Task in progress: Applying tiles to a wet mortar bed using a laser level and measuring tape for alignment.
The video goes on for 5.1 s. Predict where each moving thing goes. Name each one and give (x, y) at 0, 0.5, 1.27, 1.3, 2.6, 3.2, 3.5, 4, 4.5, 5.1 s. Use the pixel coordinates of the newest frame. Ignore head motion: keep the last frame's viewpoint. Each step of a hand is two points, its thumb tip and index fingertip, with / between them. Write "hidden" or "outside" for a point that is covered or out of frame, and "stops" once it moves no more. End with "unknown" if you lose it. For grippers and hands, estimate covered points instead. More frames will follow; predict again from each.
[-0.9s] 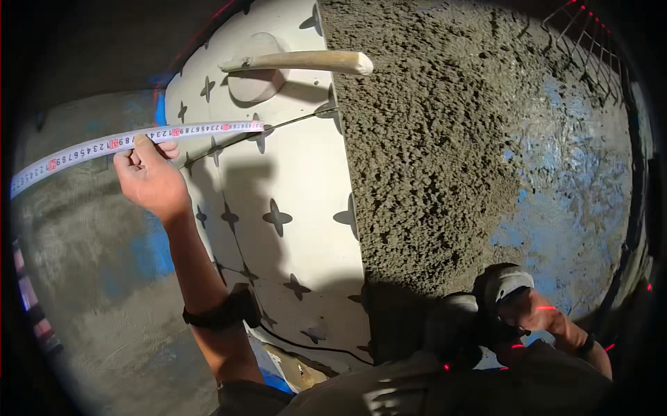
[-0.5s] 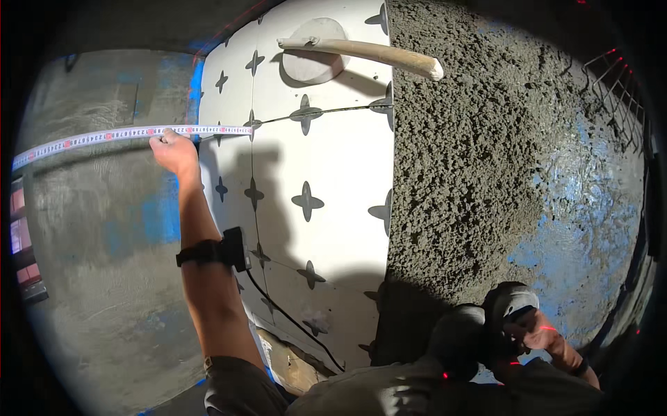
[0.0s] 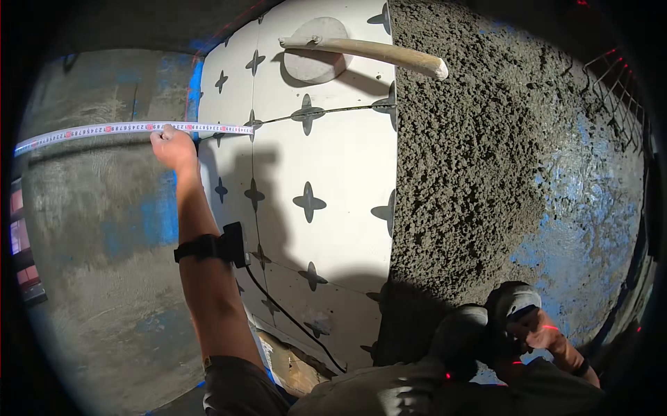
white measuring tape strip: (133, 128) (153, 214) (232, 253) (230, 252) (234, 270) stops
round tamping mallet with wooden handle: (333, 49) (333, 49) (333, 43) (330, 45) (292, 173) (298, 180) (302, 168) (309, 165) (299, 175) (283, 163)
left hand: (166, 127)/(171, 132) (180, 240)/(183, 237) (275, 313)/(267, 313) (274, 308)/(264, 307) (338, 219)/(297, 205) (317, 263)/(284, 255) stops
right hand: (512, 330)/(513, 337) (615, 215)/(615, 222) (387, 60)/(382, 41) (384, 60)/(380, 45) (346, 211)/(329, 177) (358, 207)/(338, 176) (385, 221)/(370, 180) (384, 219)/(374, 178) (358, 207)/(343, 172) (349, 206)/(329, 169)

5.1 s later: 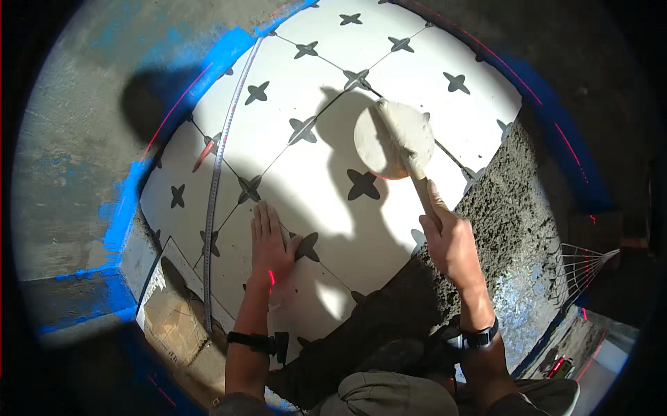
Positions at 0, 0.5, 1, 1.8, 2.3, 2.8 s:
white measuring tape strip: (217, 175) (217, 175) (221, 163) outside outside outside
round tamping mallet with wooden handle: (400, 146) (392, 154) (477, 121) stops
left hand: (298, 238)/(269, 207) (296, 233)/(273, 206) (212, 257)/(205, 254) (280, 24)/(273, 27) (322, 5)/(312, 7) (323, 18)/(317, 22)
right hand: (426, 219)/(432, 184) (422, 217)/(426, 186) (496, 176)/(500, 152) (544, 348)/(543, 338) (510, 379)/(514, 369) (498, 379)/(504, 368)

